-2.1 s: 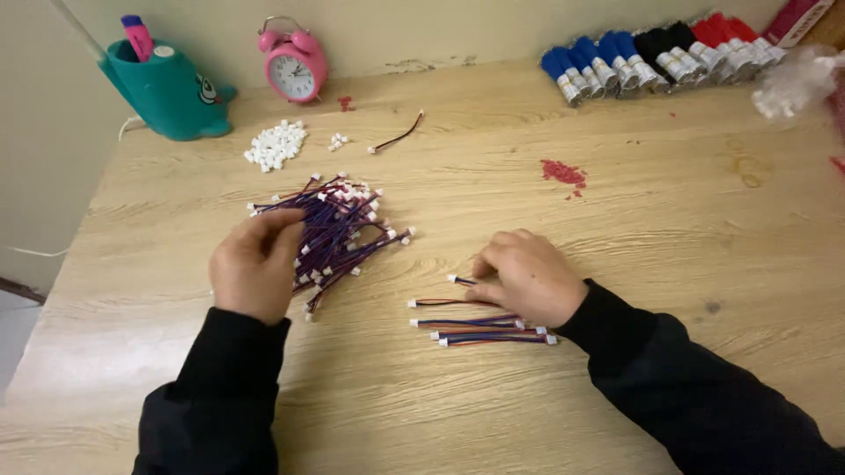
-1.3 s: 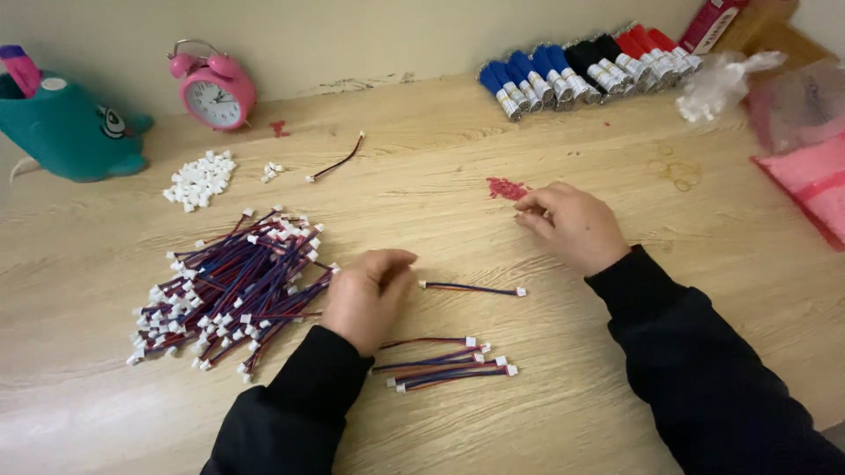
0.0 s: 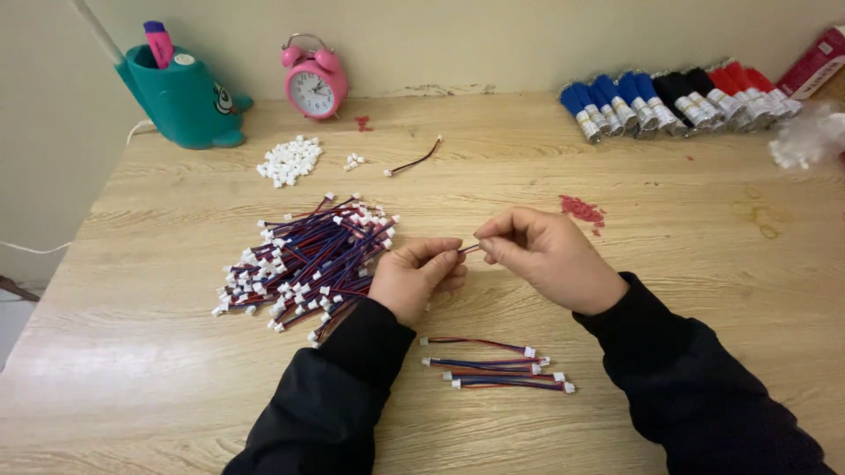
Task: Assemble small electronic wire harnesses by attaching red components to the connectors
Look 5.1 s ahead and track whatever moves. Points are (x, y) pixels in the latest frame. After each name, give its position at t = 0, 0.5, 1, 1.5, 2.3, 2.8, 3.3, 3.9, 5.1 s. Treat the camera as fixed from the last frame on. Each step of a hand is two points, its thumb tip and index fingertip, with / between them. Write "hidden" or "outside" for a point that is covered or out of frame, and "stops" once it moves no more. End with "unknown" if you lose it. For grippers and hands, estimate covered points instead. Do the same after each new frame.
red and blue wire harness with white connectors: (465, 249) (450, 252) (438, 252) (440, 254) (451, 257) (358, 245) hidden hidden hidden
red and blue wire harness with white connectors: (477, 340) (477, 340) (477, 340) (477, 340) (477, 340) (473, 339) (484, 298) (494, 270) (496, 258)
left hand: (456, 255)/(458, 243) (450, 250)/(455, 244) (457, 252)/(448, 235) (459, 252)/(451, 232) (463, 256)/(456, 228) (330, 246)/(330, 230) (449, 297)/(452, 288) (466, 279)/(467, 263) (464, 264)/(462, 252)
right hand: (484, 245)/(476, 236) (482, 247)/(475, 237) (473, 249)/(471, 245) (471, 249)/(472, 248) (481, 261)/(474, 256) (470, 343)/(478, 324) (501, 307)/(508, 303) (612, 243)/(599, 237) (577, 251)/(578, 241)

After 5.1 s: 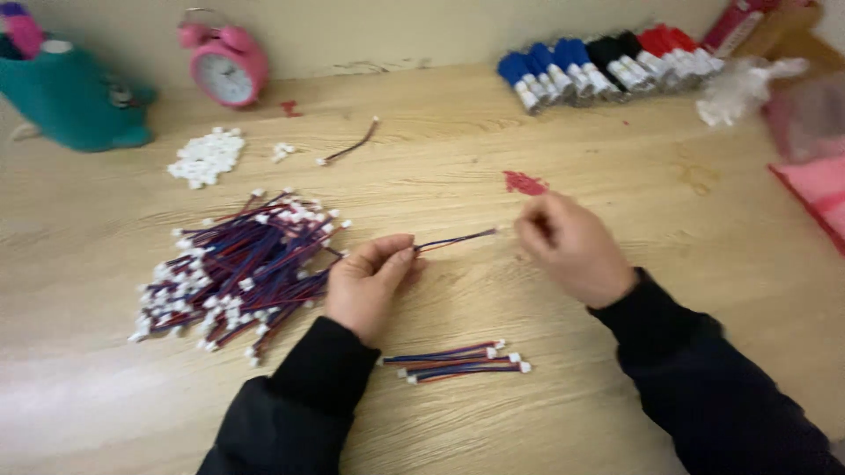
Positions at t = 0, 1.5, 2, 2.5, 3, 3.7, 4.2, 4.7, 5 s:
red and blue wire harness with white connectors: (446, 241) (408, 256) (407, 258) (407, 259) hidden hidden hidden hidden hidden
red and blue wire harness with white connectors: (440, 354) (440, 354) (440, 354) (440, 354) (439, 354) (457, 245) (454, 222) (461, 228) (431, 240)
red and blue wire harness with white connectors: hidden hidden hidden hidden (445, 358) (448, 290) stops
red and blue wire harness with white connectors: (458, 364) (458, 364) (458, 364) (458, 364) (451, 358) (475, 327) stops
red and blue wire harness with white connectors: (469, 371) (469, 371) (469, 371) (469, 371) (459, 359) (478, 339) stops
left hand: (411, 253)/(409, 240) (410, 258)/(401, 231) (409, 261)/(398, 227) (408, 264)/(402, 232) (280, 280)/(275, 248) (404, 255)/(409, 248) (413, 244)/(412, 235) stops
right hand: (522, 228)/(523, 218) (409, 258)/(411, 256) (418, 260)/(412, 260) (420, 264)/(412, 266) (455, 364)/(463, 345) (522, 267)/(524, 254) (522, 254)/(522, 251) (502, 250)/(495, 238) (445, 240)/(441, 234)

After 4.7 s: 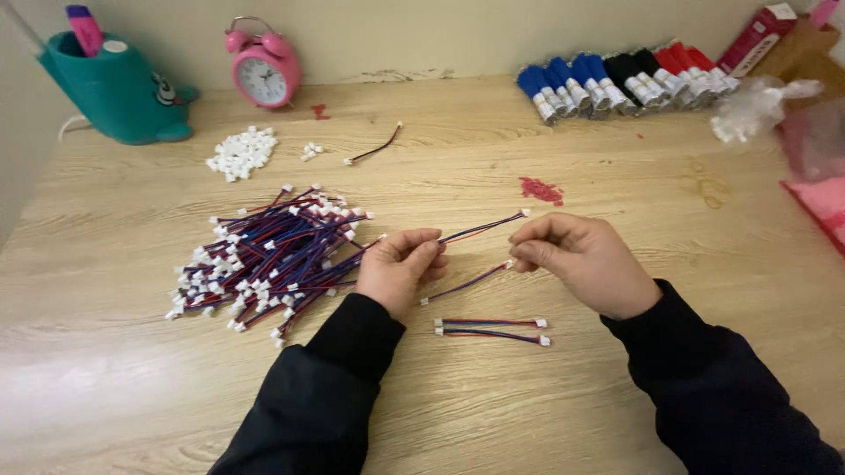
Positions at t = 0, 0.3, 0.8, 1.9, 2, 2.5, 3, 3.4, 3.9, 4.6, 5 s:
red and blue wire harness with white connectors: (478, 228) (450, 237) (431, 240) (433, 246) (433, 246) (434, 246) (435, 249) (436, 249) (427, 252) hidden hidden
red and blue wire harness with white connectors: (469, 284) (469, 284) (469, 284) (469, 284) (469, 284) (469, 284) (469, 284) (469, 284) (469, 284) (466, 275) (475, 241)
left hand: (435, 246)/(436, 234) (435, 244)/(436, 234) (431, 243)/(432, 232) (436, 250)/(430, 223) (437, 250)/(430, 223) (436, 248)/(425, 224) (435, 248)/(426, 222) (435, 248)/(428, 218) (431, 252)/(421, 212) (437, 281)/(440, 265) (432, 247)/(433, 240)
right hand: (518, 248)/(512, 237) (465, 236)/(461, 231) (451, 242)/(443, 228) (444, 245)/(448, 240) (442, 244)/(445, 241) (445, 243)/(443, 242) (443, 249)/(440, 245) (448, 249)/(443, 246) (441, 255)/(432, 248) (467, 275)/(474, 275) (545, 212)/(532, 199)

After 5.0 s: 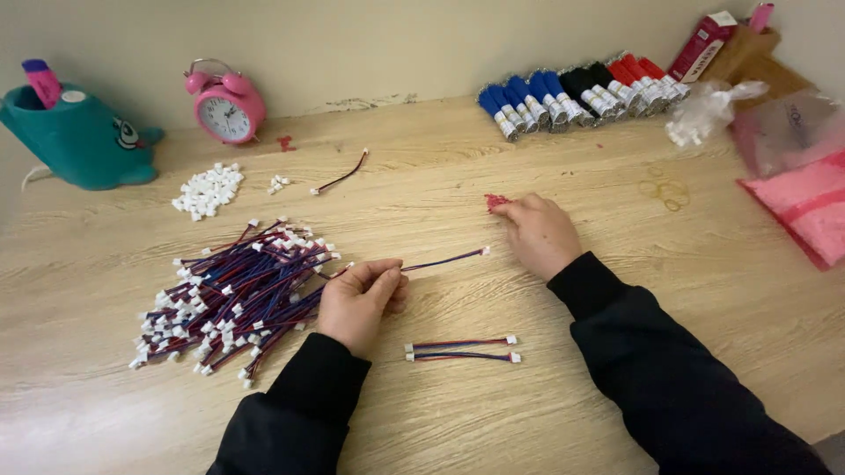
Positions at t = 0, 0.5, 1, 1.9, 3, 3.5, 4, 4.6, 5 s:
red and blue wire harness with white connectors: (442, 261) (430, 251) (430, 251) (427, 249) (393, 273) (391, 276) (394, 276) (397, 275) hidden
left hand: (399, 272)/(400, 264) (385, 267)/(388, 260) (384, 267)/(388, 260) (391, 267)/(389, 260) (392, 272)/(383, 248) (390, 273)/(382, 250) (394, 272)/(387, 249) (398, 275)/(392, 246) (235, 274)/(230, 255)
right hand: (510, 227)/(496, 215) (506, 239)/(502, 230) (492, 272)/(490, 266) (459, 261)/(452, 249) (395, 277)/(387, 271) (392, 280)/(390, 277) (393, 279)/(391, 278) (405, 285)/(396, 275) (425, 344)/(426, 326)

